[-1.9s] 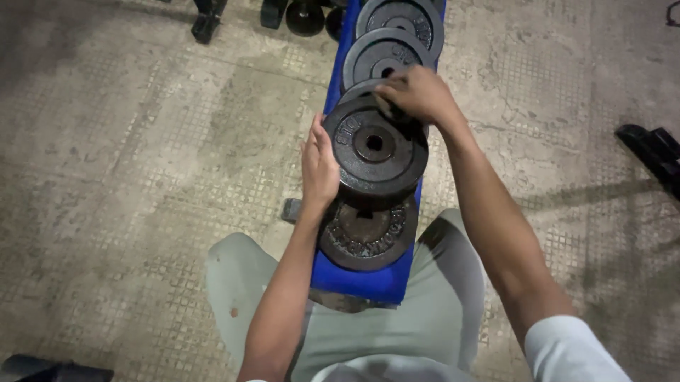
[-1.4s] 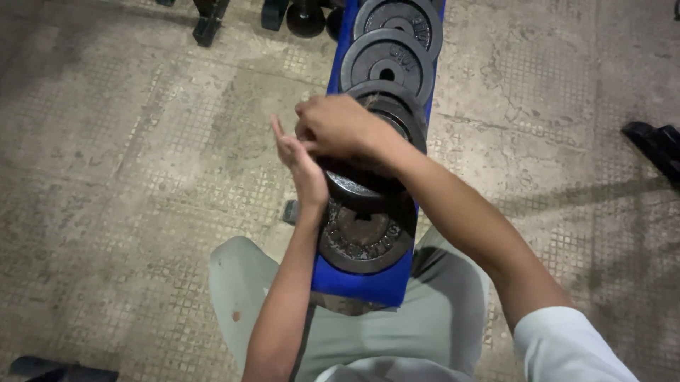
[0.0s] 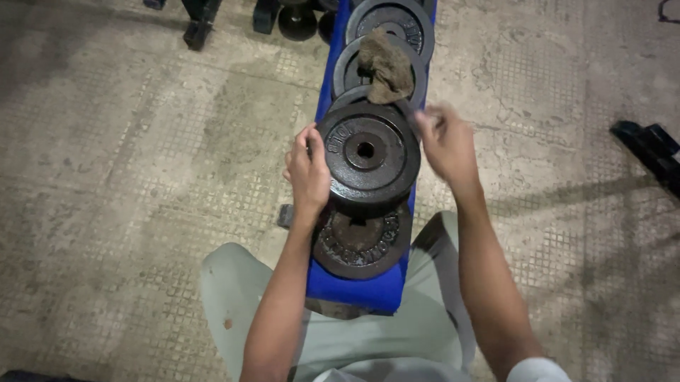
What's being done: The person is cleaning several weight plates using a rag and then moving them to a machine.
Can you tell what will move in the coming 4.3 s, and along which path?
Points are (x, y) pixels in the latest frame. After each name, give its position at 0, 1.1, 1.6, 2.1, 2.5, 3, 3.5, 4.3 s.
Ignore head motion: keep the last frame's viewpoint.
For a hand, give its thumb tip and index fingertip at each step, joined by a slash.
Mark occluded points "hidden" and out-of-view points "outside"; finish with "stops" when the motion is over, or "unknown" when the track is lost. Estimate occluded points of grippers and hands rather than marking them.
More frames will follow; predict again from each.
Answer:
black 10 lb weight plate: (365, 152) (368, 154) (403, 170) outside hidden hidden outside outside
left hand: (314, 133)/(311, 123) (306, 141)/(307, 124) (314, 160)/(311, 137) outside unknown
right hand: (417, 117)/(426, 113) (426, 140)/(422, 135) (492, 141)/(480, 132) outside unknown

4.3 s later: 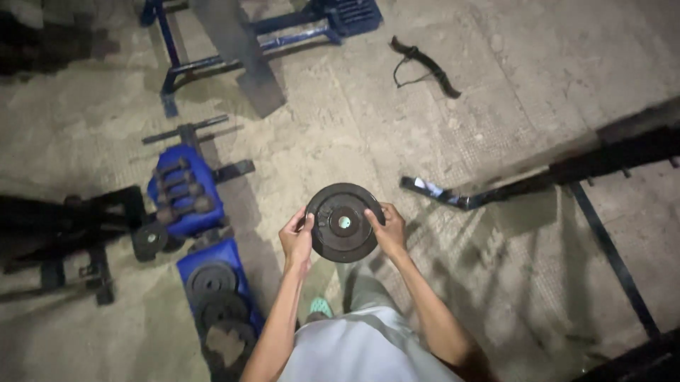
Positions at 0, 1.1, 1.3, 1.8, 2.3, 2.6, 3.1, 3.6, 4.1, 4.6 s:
black 10 lb weight plate: (344, 223) (413, 5) outside outside outside outside outside outside outside outside
left hand: (312, 213)/(305, 204) outside outside outside outside outside outside outside outside outside/(375, 5)
right hand: (367, 212)/(375, 205) outside outside outside outside outside outside outside outside outside

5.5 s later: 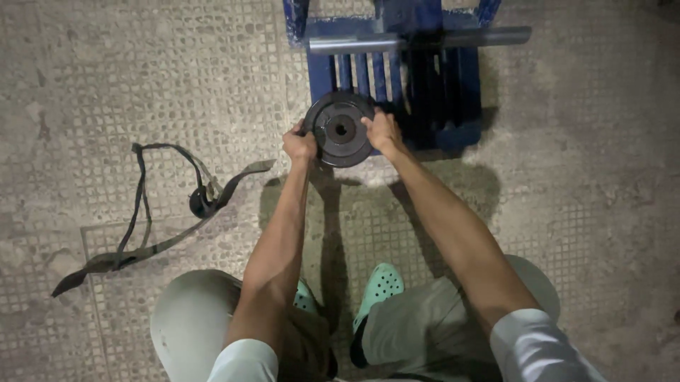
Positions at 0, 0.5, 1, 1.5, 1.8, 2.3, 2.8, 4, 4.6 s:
black 10 lb weight plate: (341, 129) (340, 135) (329, 144) (329, 144) (329, 144) (329, 144) hidden hidden hidden
left hand: (309, 134)/(303, 121) (309, 140)/(302, 125) (289, 107)/(294, 108) unknown
right hand: (362, 118)/(375, 109) (361, 125)/(373, 126) (338, 106)/(344, 96) unknown

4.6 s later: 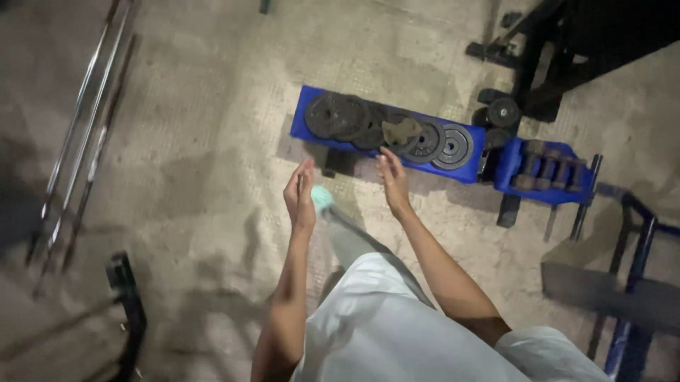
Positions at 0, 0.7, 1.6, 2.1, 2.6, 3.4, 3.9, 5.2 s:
brown rag: (401, 132) (401, 132) (397, 132) (312, 97) (286, 69) (332, 109) (335, 116) (337, 123)
left hand: (306, 172)/(308, 160) (325, 49)/(330, 49) (324, 81)/(330, 82) (313, 92)/(321, 91) (284, 58)/(289, 59) (333, 90)/(342, 87) (320, 89)/(333, 91) (322, 85)/(336, 89)
right hand: (383, 159)/(381, 148) (391, 99)/(396, 102) (396, 142)/(396, 140) (306, 96)/(322, 102) (286, 83)/(297, 80) (331, 110)/(338, 113) (332, 99)/(346, 104) (338, 110)/(346, 108)

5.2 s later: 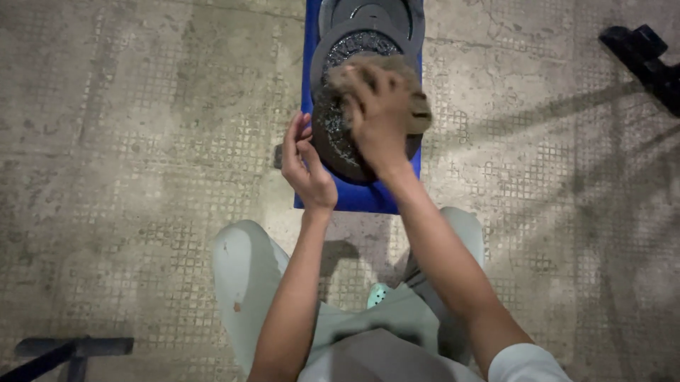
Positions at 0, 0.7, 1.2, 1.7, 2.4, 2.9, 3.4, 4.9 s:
brown rag: (382, 95) (387, 152) (392, 93) (360, 156) (397, 88) (362, 79) (370, 143) (379, 131)
left hand: (302, 140)/(298, 113) (302, 136)/(304, 110) (296, 143)/(301, 109) (295, 144)/(297, 115) (298, 136)/(291, 115) (285, 152)/(269, 121) (288, 158)/(281, 125) (310, 129)/(298, 112)
right hand: (350, 99)/(349, 71) (384, 171)/(376, 151) (356, 81)/(356, 59) (336, 178)/(329, 150) (390, 64)/(393, 51) (307, 109)/(311, 96) (350, 202)/(348, 188) (340, 152)/(338, 133)

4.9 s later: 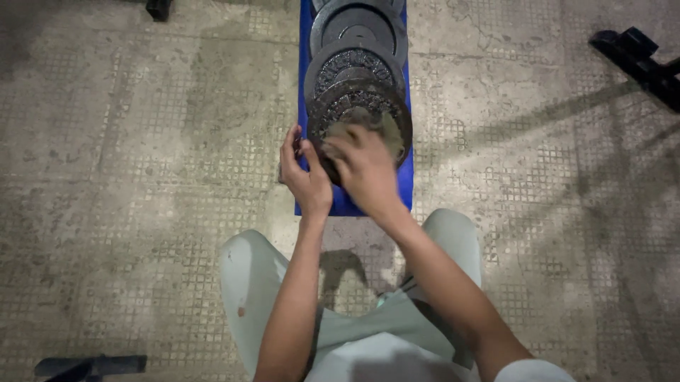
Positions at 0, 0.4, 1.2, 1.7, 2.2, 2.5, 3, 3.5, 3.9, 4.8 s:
brown rag: (370, 138) (424, 163) (426, 162) (429, 145) (421, 142) (460, 111) (456, 106) (413, 125) (381, 137) (358, 133)
left hand: (306, 140)/(295, 125) (314, 138)/(305, 125) (317, 143)/(305, 126) (300, 141)/(300, 125) (297, 147)/(300, 132) (385, 212)/(347, 127) (394, 186)/(365, 136) (396, 190)/(363, 134) (357, 133)/(349, 123) (302, 134)/(303, 124)
right hand: (334, 159)/(331, 142) (404, 133)/(413, 137) (410, 141)/(421, 128) (415, 122)/(418, 113) (416, 132)/(410, 118) (411, 117)/(423, 128) (418, 120)/(418, 119) (428, 71)/(425, 85) (426, 88)/(393, 98) (331, 154)/(348, 106)

